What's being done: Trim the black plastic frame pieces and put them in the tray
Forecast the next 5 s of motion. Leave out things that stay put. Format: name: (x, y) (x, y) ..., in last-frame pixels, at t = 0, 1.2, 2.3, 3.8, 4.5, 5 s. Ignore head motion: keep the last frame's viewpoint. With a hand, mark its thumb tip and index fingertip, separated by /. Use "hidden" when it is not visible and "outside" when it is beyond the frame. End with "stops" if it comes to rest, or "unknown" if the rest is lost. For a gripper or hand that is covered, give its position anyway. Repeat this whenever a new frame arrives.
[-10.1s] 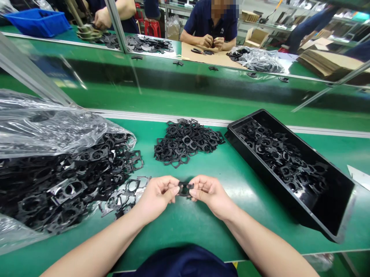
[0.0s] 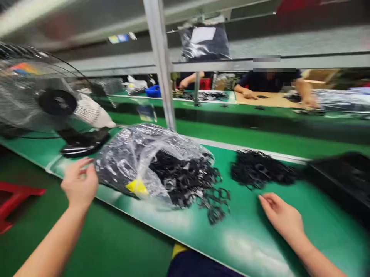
black plastic frame piece: hidden hidden (273, 230) outside outside outside
left hand: (94, 167)/(93, 160) (217, 215)/(214, 203) (217, 231)/(215, 216) outside outside outside
right hand: (259, 193)/(260, 196) (262, 209)/(258, 202) (279, 234)/(277, 240) outside outside outside

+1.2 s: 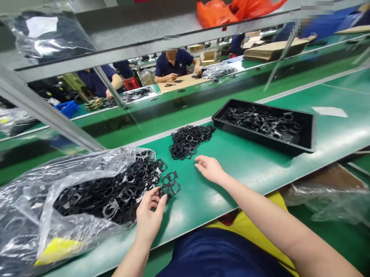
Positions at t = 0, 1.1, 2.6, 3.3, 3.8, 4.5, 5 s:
black plastic frame piece: hidden (205, 174) outside (242, 254) (225, 223) (218, 223) (217, 230)
left hand: (164, 196)/(160, 188) (165, 210)/(159, 199) outside/(256, 276) (246, 273)/(245, 247) (222, 228)/(226, 218) (213, 231)/(222, 221) (214, 231)/(221, 225)
right hand: (197, 165)/(193, 162) (209, 174)/(209, 179) outside (248, 252)/(251, 259) (235, 221)/(231, 221) (227, 222)/(222, 220) (221, 228)/(220, 231)

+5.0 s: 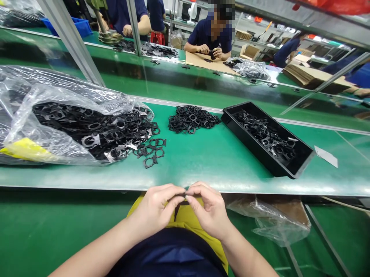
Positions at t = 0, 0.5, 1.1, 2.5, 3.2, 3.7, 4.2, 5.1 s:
black plastic frame piece: (184, 197) (183, 194) (184, 192) (184, 193) (185, 186) (184, 192) stops
left hand: (181, 197)/(190, 196) (177, 195)/(181, 192) (179, 195)/(183, 185) (178, 197)/(182, 194) (180, 206)/(192, 205) (182, 194)/(183, 192) (182, 190)/(183, 189) (186, 184)/(185, 189)
right hand: (189, 197)/(186, 199) (189, 199)/(188, 198) (194, 196)/(191, 201) (193, 197)/(192, 192) (189, 193)/(185, 199) (190, 194)/(189, 194) (189, 192)/(188, 190) (190, 190)/(188, 188)

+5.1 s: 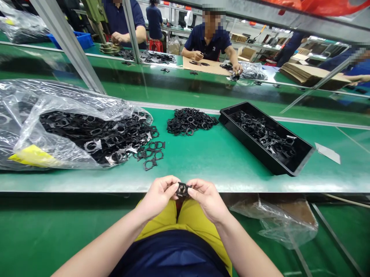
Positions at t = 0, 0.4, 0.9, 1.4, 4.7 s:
black plastic frame piece: (182, 189) (183, 187) (186, 179) (186, 173) hidden
left hand: (183, 184)/(183, 189) (184, 183)/(185, 185) (184, 178)/(184, 179) (188, 172)/(182, 173) (161, 163)/(162, 160)
right hand: (188, 190)/(186, 188) (188, 187)/(187, 186) (190, 176)/(190, 177) (188, 173)/(190, 171) (225, 138)/(228, 133)

